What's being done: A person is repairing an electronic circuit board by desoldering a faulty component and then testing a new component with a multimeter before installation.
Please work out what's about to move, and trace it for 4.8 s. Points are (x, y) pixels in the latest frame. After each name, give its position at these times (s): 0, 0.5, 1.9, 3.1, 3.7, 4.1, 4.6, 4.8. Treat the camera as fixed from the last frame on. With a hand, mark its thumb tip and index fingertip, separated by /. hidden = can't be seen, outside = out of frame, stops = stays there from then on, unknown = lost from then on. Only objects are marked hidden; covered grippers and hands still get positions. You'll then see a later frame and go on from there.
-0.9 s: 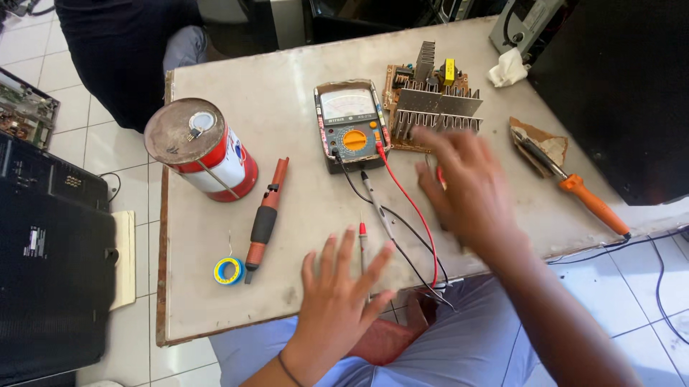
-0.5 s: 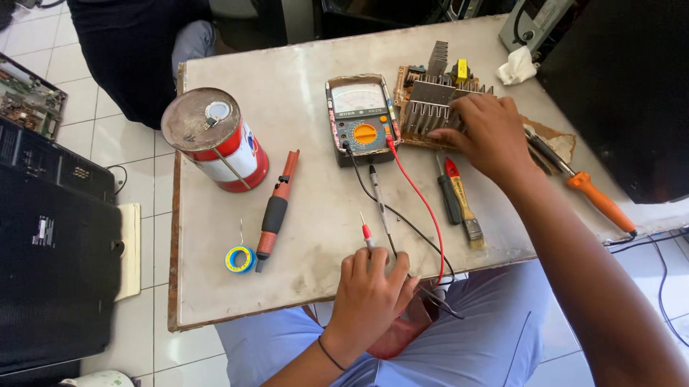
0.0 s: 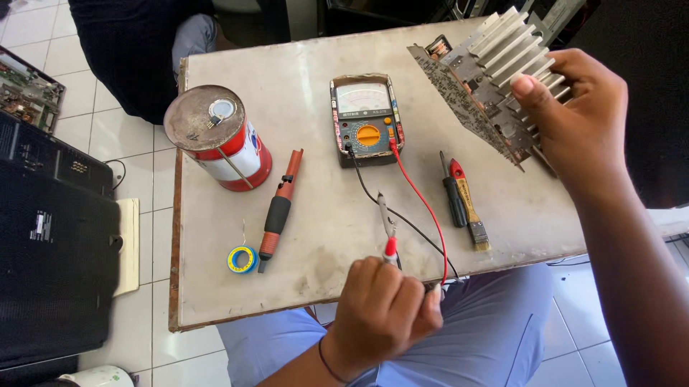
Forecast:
circuit board with metal heat sinks: (490, 88) (440, 193) (383, 315) (364, 323) (403, 316) (444, 329) (483, 352) (488, 359)
multimeter test probes with red and black leads: (389, 236) (412, 328) hidden hidden hidden hidden hidden hidden
left hand: (431, 297)/(404, 304) (406, 378)/(395, 383) (366, 354)/(314, 291) (383, 359)/(333, 298) (386, 368)/(336, 285) (414, 356)/(360, 286) (430, 365)/(389, 294) (434, 373)/(388, 298)
right hand: (512, 75)/(526, 76) (458, 100)/(456, 136) (386, 314)/(387, 275) (352, 365)/(346, 301) (459, 370)/(457, 253) (467, 344)/(526, 277) (506, 355)/(593, 299) (512, 357)/(598, 308)

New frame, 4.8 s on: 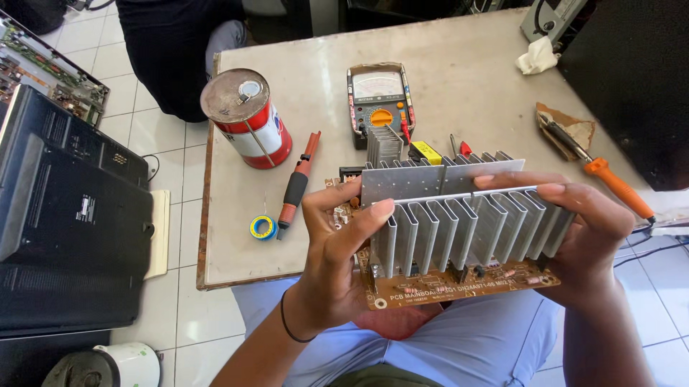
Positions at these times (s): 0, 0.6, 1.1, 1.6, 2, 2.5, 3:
circuit board with metal heat sinks: (454, 231) (460, 240) (462, 214) (406, 178) (393, 145) (388, 140) (400, 134)
left hand: (422, 280)/(382, 207) (426, 291)/(386, 217) (427, 270)/(361, 156) (380, 157)/(356, 102) (376, 97)/(368, 80) (331, 87)/(342, 82) (319, 114)/(315, 99)
right hand: (488, 263)/(554, 204) (499, 274)/(572, 216) (485, 253)/(544, 138) (436, 175)/(428, 101) (408, 129)/(405, 113) (434, 117)/(432, 92) (638, 211)/(659, 202)

